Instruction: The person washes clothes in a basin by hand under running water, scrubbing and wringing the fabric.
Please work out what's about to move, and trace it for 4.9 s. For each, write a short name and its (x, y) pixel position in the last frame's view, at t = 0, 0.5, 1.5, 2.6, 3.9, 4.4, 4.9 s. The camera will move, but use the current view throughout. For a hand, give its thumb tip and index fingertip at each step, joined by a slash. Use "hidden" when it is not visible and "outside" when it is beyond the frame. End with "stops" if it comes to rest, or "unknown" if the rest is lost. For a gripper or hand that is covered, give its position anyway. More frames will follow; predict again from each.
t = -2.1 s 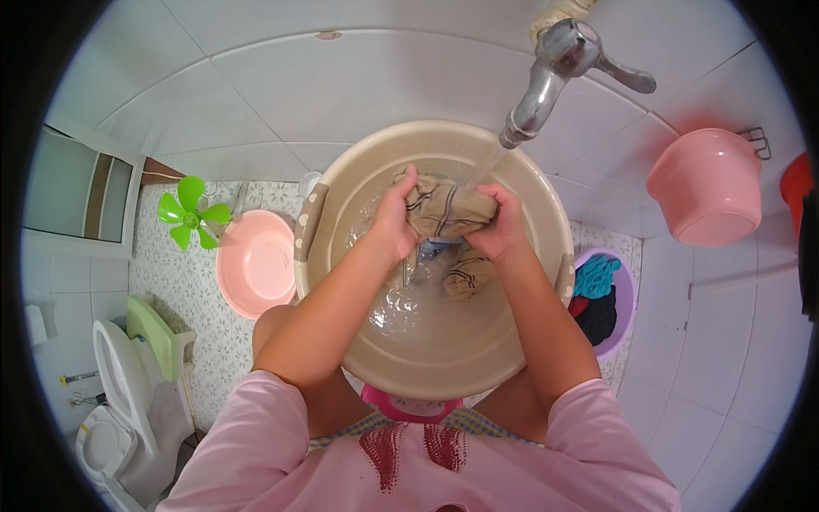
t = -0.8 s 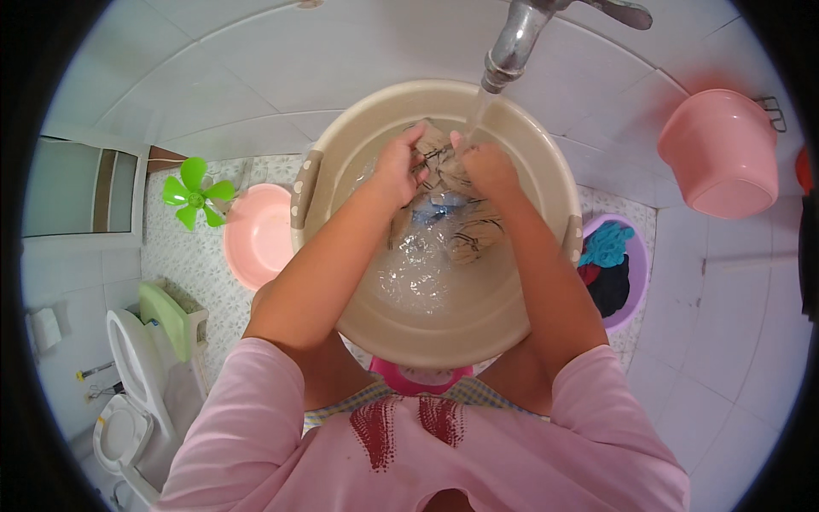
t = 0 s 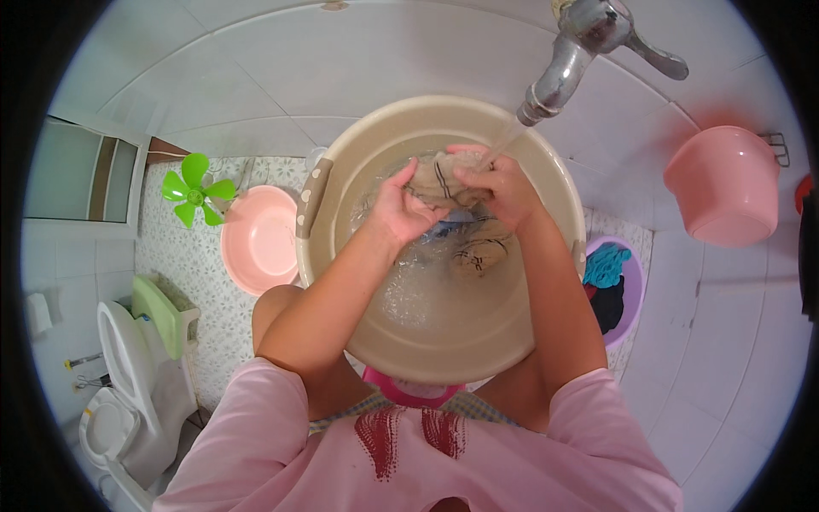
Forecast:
left hand: (415, 158)/(440, 163) (400, 151)/(419, 152) (459, 162)/(491, 182) (427, 144)/(446, 149) (408, 154)/(431, 154) (434, 164)/(460, 174) (439, 140)/(454, 151)
right hand: (465, 171)/(455, 153) (477, 157)/(486, 158) (437, 183)/(451, 183) (454, 179)/(456, 155) (484, 146)/(473, 150) (440, 177)/(450, 182) (471, 159)/(464, 154)

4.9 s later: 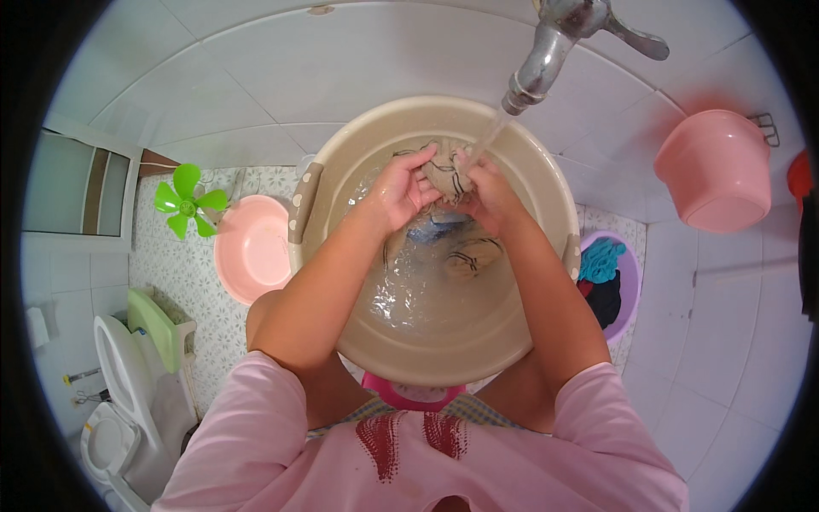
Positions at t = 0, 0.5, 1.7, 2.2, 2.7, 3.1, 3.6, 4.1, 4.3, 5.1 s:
beige plaid garment: (447, 198) (428, 201) (459, 221) (441, 217) (444, 216) (444, 199) (453, 211) (465, 212) (463, 196) (470, 204)
left hand: (431, 140)/(447, 151) (404, 163)/(429, 165) (456, 167)/(475, 186) (438, 175)/(458, 184) (444, 151)/(472, 166) (425, 150)/(455, 162) (452, 162)/(467, 175) (455, 156)/(481, 173) (442, 147)/(463, 162) (433, 173)/(451, 174)
right hand: (463, 158)/(457, 154) (439, 170)/(439, 156) (471, 157)/(481, 164) (440, 167)/(471, 161) (460, 157)/(481, 151) (421, 182)/(435, 169) (457, 161)/(474, 151) (488, 152)/(497, 147) (467, 151)/(461, 153) (498, 172)/(497, 163)

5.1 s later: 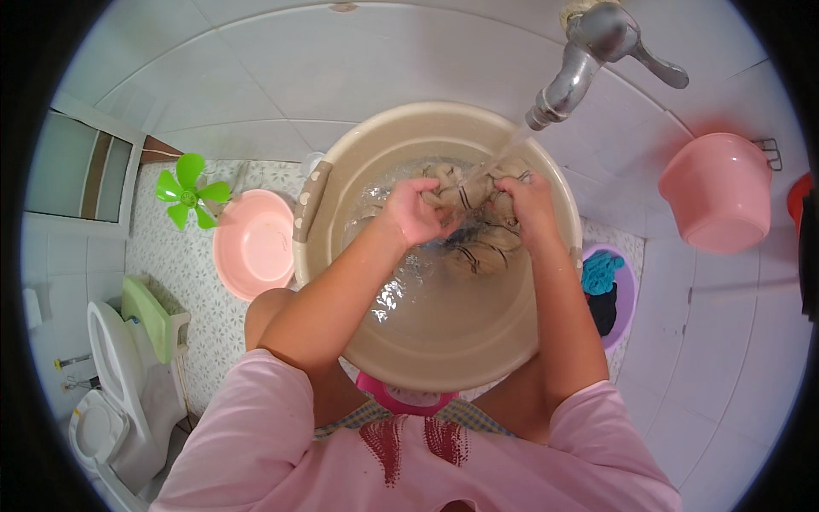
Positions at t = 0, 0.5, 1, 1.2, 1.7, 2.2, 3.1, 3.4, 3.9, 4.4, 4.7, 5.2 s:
beige plaid garment: (471, 211) (453, 212) (450, 209) (421, 202) (425, 205) (439, 206) (477, 207) (469, 209) (467, 210) (441, 209) (445, 204) (465, 215)
left hand: (435, 179)/(452, 180) (439, 159)/(468, 172) (438, 157)/(465, 171) (405, 152)/(435, 162) (417, 155)/(443, 166) (431, 157)/(458, 175) (456, 158)/(472, 165) (438, 155)/(450, 162) (428, 161)/(442, 158) (438, 169)/(468, 172) (438, 164)/(466, 171) (432, 153)/(452, 154)
right hand: (500, 181)/(500, 171) (465, 170)/(485, 155) (469, 168)/(493, 163) (406, 196)/(432, 178) (428, 197)/(437, 181) (404, 208)/(428, 194) (483, 182)/(479, 167) (462, 173)/(462, 172) (499, 196)/(478, 167) (423, 192)/(449, 181) (436, 184)/(457, 180) (477, 171)/(474, 186)

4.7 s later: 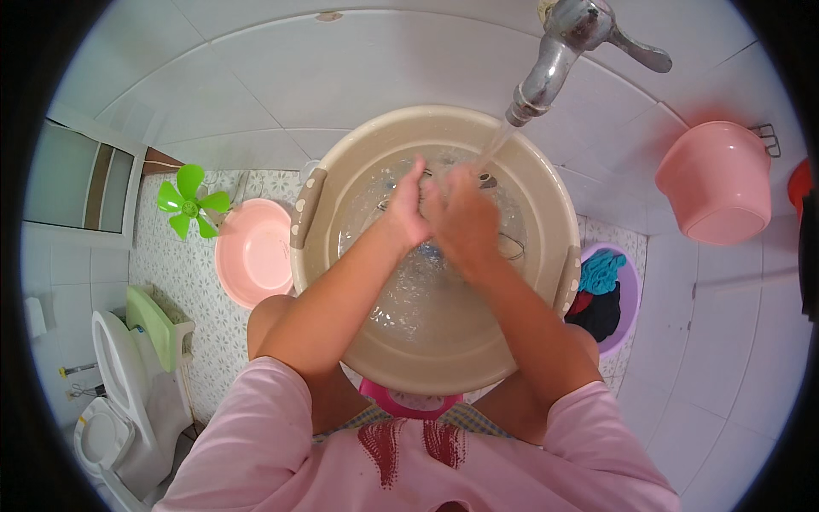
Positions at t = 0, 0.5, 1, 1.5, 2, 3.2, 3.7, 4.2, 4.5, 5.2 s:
beige plaid garment: (442, 207) (462, 218) (460, 227) (451, 227) (454, 217) (442, 211) (444, 215) (444, 214) (448, 219) (467, 222)
left hand: (434, 167)/(462, 174) (427, 156)/(447, 158) (448, 167)/(470, 181) (442, 174)/(462, 189) (403, 152)/(415, 152) (411, 147)/(439, 167) (426, 150)/(447, 167) (428, 161)/(455, 168) (449, 162)/(468, 178) (405, 170)/(446, 194)
right hand: (431, 187)/(452, 182) (472, 173)/(471, 188) (485, 169)/(500, 162) (464, 164)/(482, 162) (473, 180)/(470, 186) (466, 177)/(477, 169) (474, 176)/(484, 165) (470, 176)/(480, 164) (470, 173)/(473, 166) (465, 175)/(466, 165)

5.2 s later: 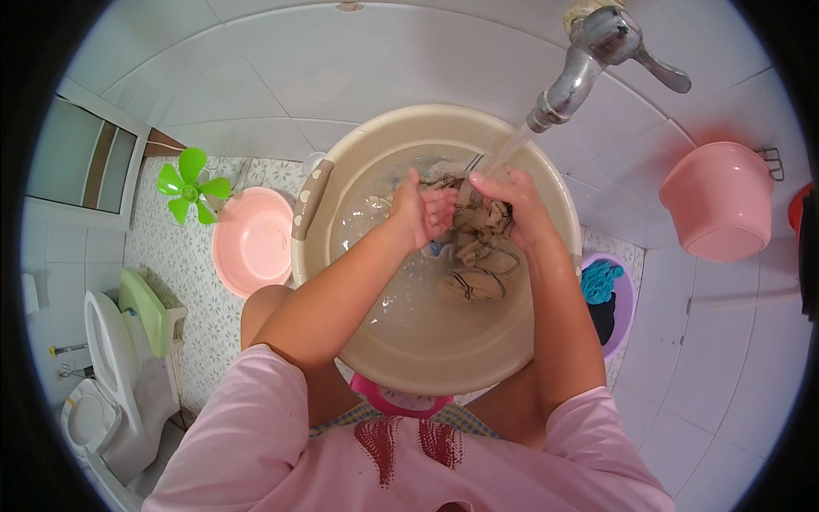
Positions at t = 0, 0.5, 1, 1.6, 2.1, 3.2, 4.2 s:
beige plaid garment: (473, 224) (471, 221) (468, 222) (468, 218) (460, 208) (466, 213) (458, 238)
left hand: (415, 168)/(454, 195) (417, 152)/(418, 157) (422, 171)/(422, 174) (418, 158)/(459, 175) (397, 157)/(419, 158) (442, 160)/(462, 173) (464, 179)/(474, 194)
right hand: (477, 177)/(477, 168) (499, 180)/(508, 185) (484, 174)/(476, 182) (486, 205)/(468, 177) (484, 201)/(471, 182) (481, 166)/(472, 162) (472, 167)/(485, 155)

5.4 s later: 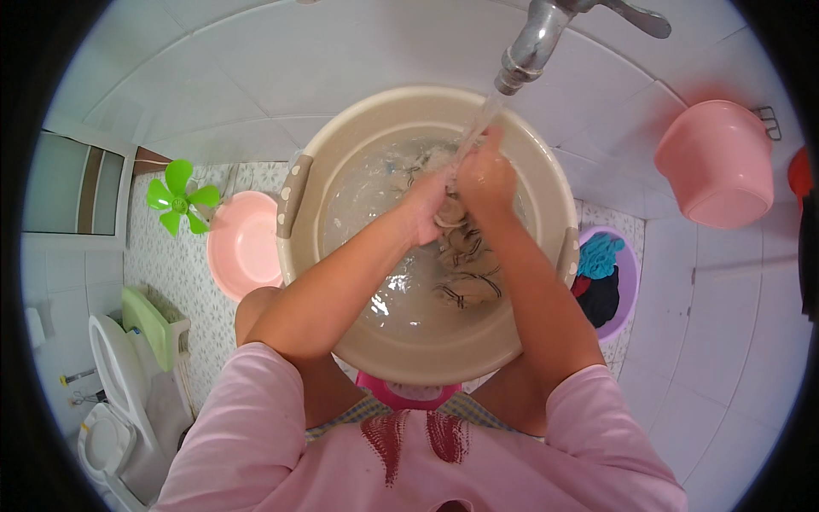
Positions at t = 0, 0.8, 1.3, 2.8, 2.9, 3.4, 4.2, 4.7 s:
beige plaid garment: (457, 228) (456, 216) (447, 207) (447, 205) (470, 207) (479, 206) (468, 201) (467, 198)
left hand: (456, 159)/(472, 172) (426, 147)/(450, 159) (419, 137)/(445, 149) (425, 138)/(447, 147) (430, 143)/(452, 154) (474, 155)/(485, 163) (414, 153)/(450, 162) (414, 131)/(454, 136)
right hand: (466, 148)/(482, 141) (427, 179)/(438, 153) (427, 167)/(438, 148) (438, 167)/(452, 144) (414, 177)/(425, 151) (490, 132)/(483, 138) (485, 138)/(461, 136) (486, 140)/(488, 144)

